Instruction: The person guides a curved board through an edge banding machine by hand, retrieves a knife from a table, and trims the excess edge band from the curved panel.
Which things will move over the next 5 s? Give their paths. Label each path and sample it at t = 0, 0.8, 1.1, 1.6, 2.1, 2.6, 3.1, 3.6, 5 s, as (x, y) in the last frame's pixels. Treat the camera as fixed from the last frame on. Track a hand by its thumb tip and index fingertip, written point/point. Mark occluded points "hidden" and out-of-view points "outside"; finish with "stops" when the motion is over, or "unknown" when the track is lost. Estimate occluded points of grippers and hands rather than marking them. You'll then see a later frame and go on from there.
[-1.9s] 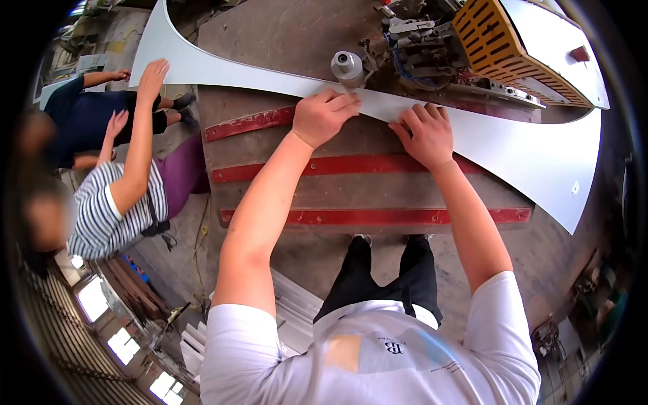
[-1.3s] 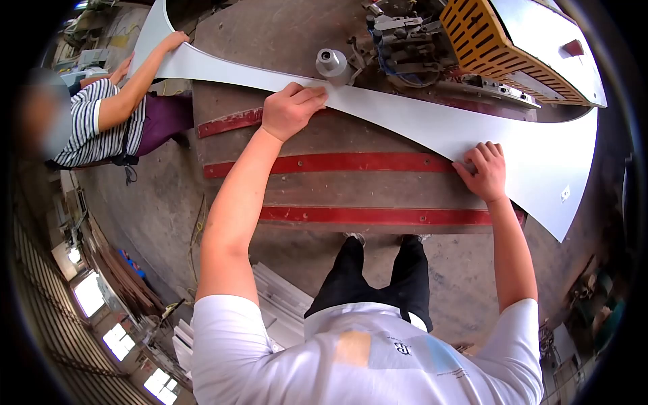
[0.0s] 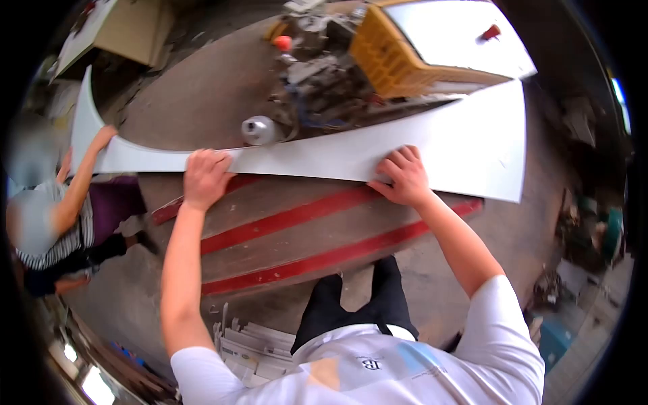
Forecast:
white curved board: (339, 156) (315, 176) (316, 179) (328, 188) (322, 190) (315, 195) (311, 203) (319, 204) (332, 206)
left hand: (232, 173)/(230, 158) (208, 168)/(201, 150) (255, 190)/(239, 173) (254, 166)/(228, 157) (238, 164)/(214, 151) (225, 162)/(212, 145) (220, 164)/(206, 153) (311, 211)/(288, 195) (297, 198)/(276, 179)
right hand: (376, 181)/(385, 171) (479, 206)/(497, 201) (468, 207)/(490, 206) (468, 227)/(481, 216) (458, 238)/(472, 225) (444, 246)/(461, 234) (433, 252)/(450, 241) (421, 256)/(440, 243) (438, 240)/(444, 212)

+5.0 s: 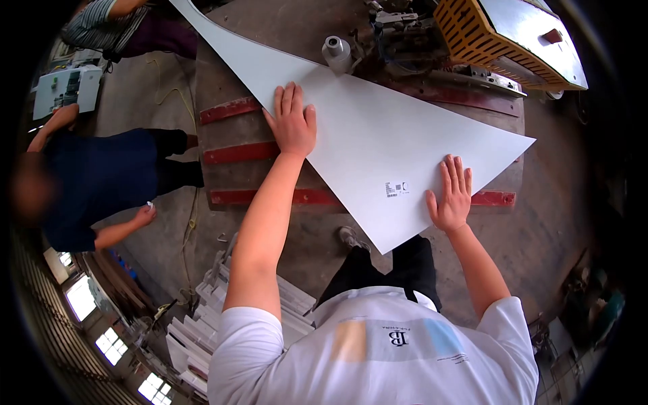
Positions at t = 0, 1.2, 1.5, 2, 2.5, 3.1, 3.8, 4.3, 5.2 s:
white curved board: (339, 119) (353, 118) (357, 120) (356, 119) (356, 126) (353, 117) (340, 117) (318, 103) (296, 79)
left hand: (312, 108)/(299, 88) (313, 97)/(302, 77) (312, 96)/(301, 76) (309, 93)/(299, 74) (411, 221)/(384, 181) (398, 210)/(371, 174) (377, 214)/(361, 186) (350, 205)/(337, 175) (305, 179)/(294, 148)

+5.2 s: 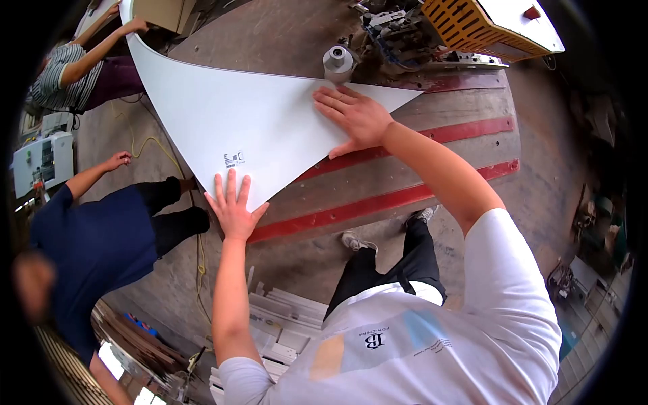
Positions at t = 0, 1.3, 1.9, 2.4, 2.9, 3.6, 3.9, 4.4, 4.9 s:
white curved board: (228, 111) (199, 119) (190, 120) (191, 116) (185, 121) (143, 137) (124, 155) (119, 179) (128, 177)
left hand: (266, 203)/(247, 177) (189, 183)/(201, 181) (184, 183)/(197, 181) (184, 180)/(196, 179) (183, 181)/(195, 180) (176, 179)/(190, 180) (159, 194)/(172, 193) (163, 207)/(177, 205) (175, 210)/(189, 209)
right hand: (333, 151)/(319, 101) (292, 147)/(276, 102) (282, 148)/(264, 104) (281, 140)/(266, 100) (274, 139)/(259, 99) (329, 83)/(334, 74) (296, 104)/(301, 94) (306, 117)/(314, 104) (335, 109)/(345, 96)

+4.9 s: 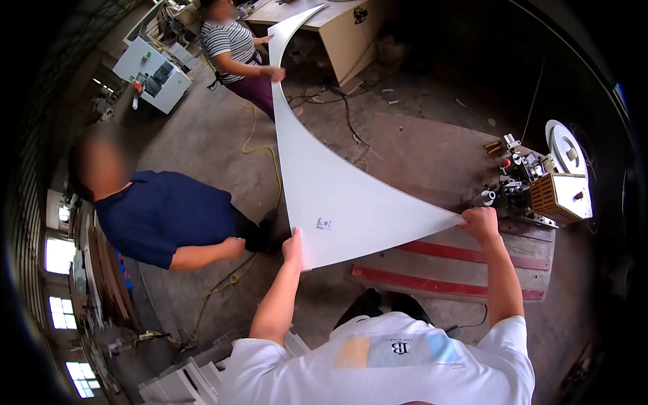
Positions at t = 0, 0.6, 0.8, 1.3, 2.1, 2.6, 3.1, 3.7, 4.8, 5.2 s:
white curved board: (318, 184) (326, 190) (322, 185) (331, 153) (334, 62) (89, 213) stops
left hand: (297, 227)/(305, 234) (303, 232)/(311, 239) (299, 231)/(309, 237) (324, 204)/(340, 204) (224, 113)/(212, 110) (327, 216)/(329, 210) (448, 293)/(447, 255) (314, 316)/(329, 300) (245, 329)/(252, 326) (222, 292)/(228, 289)
right hand: (459, 226)/(468, 221) (473, 235)/(478, 224) (475, 233)/(481, 221) (531, 165)/(539, 148) (429, 123)/(430, 126) (404, 187)/(407, 164) (415, 239)/(401, 225) (319, 302)/(313, 285) (245, 291)/(243, 289) (244, 260)/(246, 257)

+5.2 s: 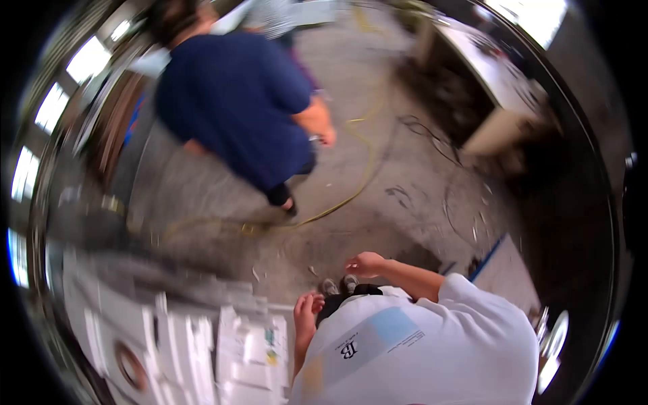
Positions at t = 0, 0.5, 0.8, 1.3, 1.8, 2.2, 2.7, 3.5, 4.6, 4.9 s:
left hand: (308, 294)/(314, 292) (320, 246)/(323, 249) (400, 224)/(399, 226) (443, 90)/(441, 89) outside outside outside outside outside outside
right hand: (350, 271)/(348, 267) (429, 284)/(427, 288) (439, 273)/(437, 275) (472, 184)/(471, 185) (469, 137)/(469, 142) (451, 108)/(452, 114) (436, 36)/(436, 36) (426, 3)/(426, 5) outside outside

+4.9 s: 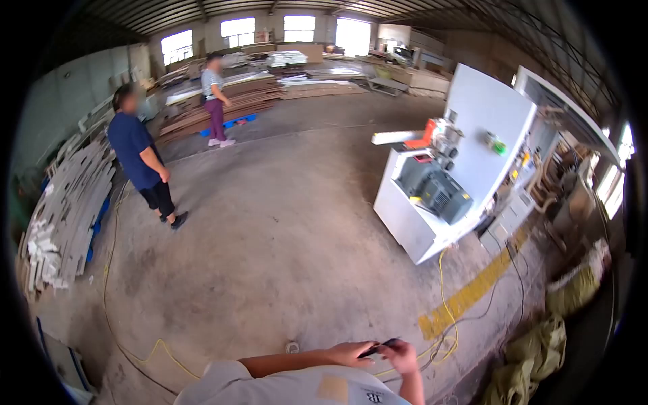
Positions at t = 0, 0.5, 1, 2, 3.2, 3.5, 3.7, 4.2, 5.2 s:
black utility knife: (377, 348) (280, 196) (269, 136) (276, 95) (287, 67) (278, 66) (269, 68) (254, 64) (222, 69)
left hand: (370, 361)/(376, 346) (295, 241)/(292, 243) (273, 183)/(269, 192) (272, 127)/(269, 131) (285, 86)/(284, 88) (276, 86)/(276, 87) (269, 87)/(270, 88) (254, 83)/(255, 84) (222, 84)/(222, 85)
right hand: (383, 348)/(383, 347) (332, 247)/(333, 251) (311, 162)/(313, 164) (321, 141)/(323, 143) (316, 95)/(316, 95) (302, 82)/(302, 82) (291, 82)/(291, 83) (258, 75)/(257, 75) (239, 79)/(236, 78)

